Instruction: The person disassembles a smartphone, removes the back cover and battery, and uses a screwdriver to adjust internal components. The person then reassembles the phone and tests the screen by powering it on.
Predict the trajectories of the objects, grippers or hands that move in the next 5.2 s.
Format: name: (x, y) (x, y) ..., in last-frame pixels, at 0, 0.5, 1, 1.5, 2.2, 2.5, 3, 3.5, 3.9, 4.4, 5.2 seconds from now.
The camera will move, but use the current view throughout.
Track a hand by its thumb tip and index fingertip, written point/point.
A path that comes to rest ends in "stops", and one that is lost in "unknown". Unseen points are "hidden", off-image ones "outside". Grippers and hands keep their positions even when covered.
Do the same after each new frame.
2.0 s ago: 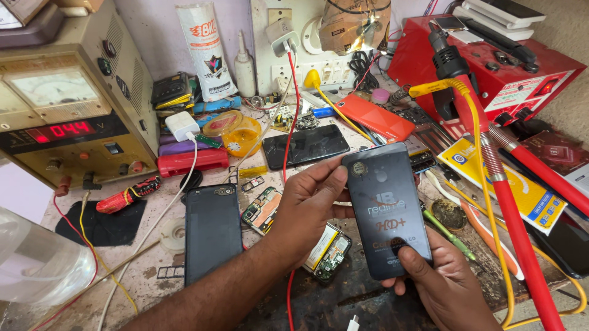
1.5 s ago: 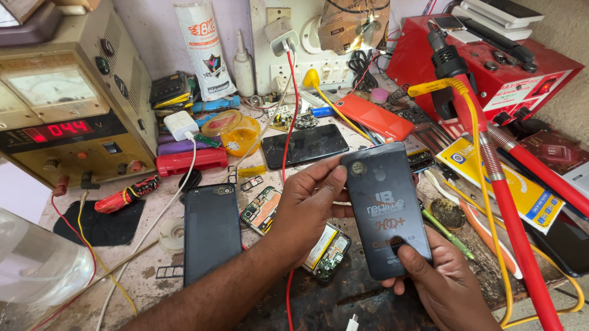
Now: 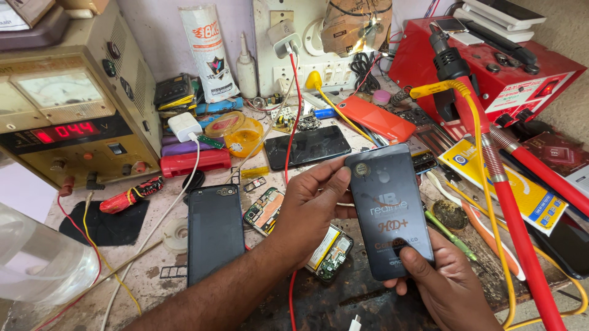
left hand: (346, 172)/(361, 163) (345, 171)/(360, 161) (344, 172)/(356, 159) (345, 173)/(356, 159) (345, 172)/(358, 159) (344, 172)/(357, 158) (343, 172)/(355, 158) (347, 178)/(361, 163) (349, 184)/(359, 161) stops
right hand: (405, 250)/(391, 239) (399, 254)/(389, 242) (432, 236)/(392, 242) stops

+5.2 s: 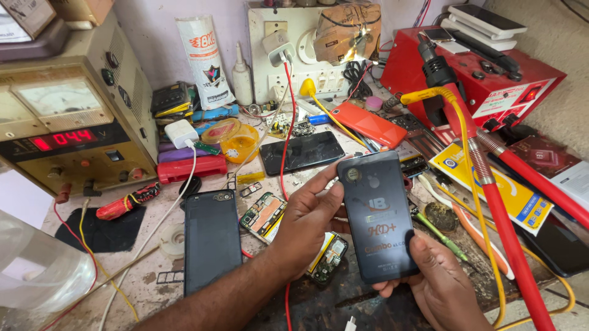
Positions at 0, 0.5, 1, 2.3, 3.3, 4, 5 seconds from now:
realme smartphone with printed screen film: (379, 217) (379, 217) (379, 217) (379, 219) (378, 218) (376, 213) (345, 238)
left hand: (339, 189)/(350, 164) (339, 189)/(351, 165) (338, 189)/(350, 166) (339, 191)/(350, 169) (339, 190)/(350, 169) (358, 203)/(356, 168) (327, 186)/(365, 185)
right hand: (421, 240)/(384, 243) (420, 239)/(383, 242) (419, 238)/(383, 242) (393, 256)/(381, 243) (393, 255)/(381, 240) (383, 254)/(383, 239) (358, 212)/(359, 197)

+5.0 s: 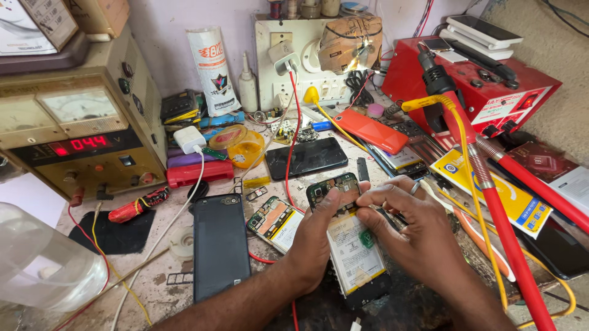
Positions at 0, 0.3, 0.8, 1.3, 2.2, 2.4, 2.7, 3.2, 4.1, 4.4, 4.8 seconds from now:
realme smartphone with printed screen film: (350, 241) (352, 241) (359, 200) (370, 187) (369, 200) (373, 205) (374, 206) stops
left hand: (331, 191)/(368, 190) (336, 193)/(370, 190) (332, 175)/(343, 163) (343, 185)/(344, 157) (342, 196)/(344, 164) (346, 202)/(350, 172) (347, 203)/(349, 172) stops
right hand: (362, 215)/(363, 201) (365, 220)/(366, 201) (378, 214)/(367, 198) (391, 196)/(373, 178) (409, 206)/(375, 200) (408, 208)/(375, 210) (412, 210)/(375, 208) (411, 211)/(375, 208) (407, 219)/(373, 213) (394, 225)/(372, 207) (383, 241)/(369, 209)

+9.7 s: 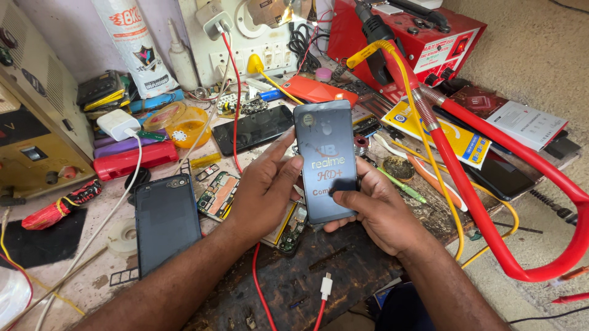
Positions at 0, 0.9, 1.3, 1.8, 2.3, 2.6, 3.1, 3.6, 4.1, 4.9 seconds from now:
left hand: (300, 161)/(298, 130) (301, 162)/(298, 129) (301, 162)/(298, 128) (301, 162)/(298, 128) (301, 162)/(298, 130) (301, 162)/(298, 129) (301, 164)/(298, 129) (305, 166)/(304, 132) stops
right hand: (335, 195)/(325, 162) (335, 196)/(326, 161) (335, 196)/(326, 160) (335, 196)/(327, 161) (335, 196)/(326, 160) (335, 196)/(325, 162) (334, 194)/(326, 163) (350, 166)/(323, 161) (345, 169)/(326, 166) (349, 165)/(328, 167)

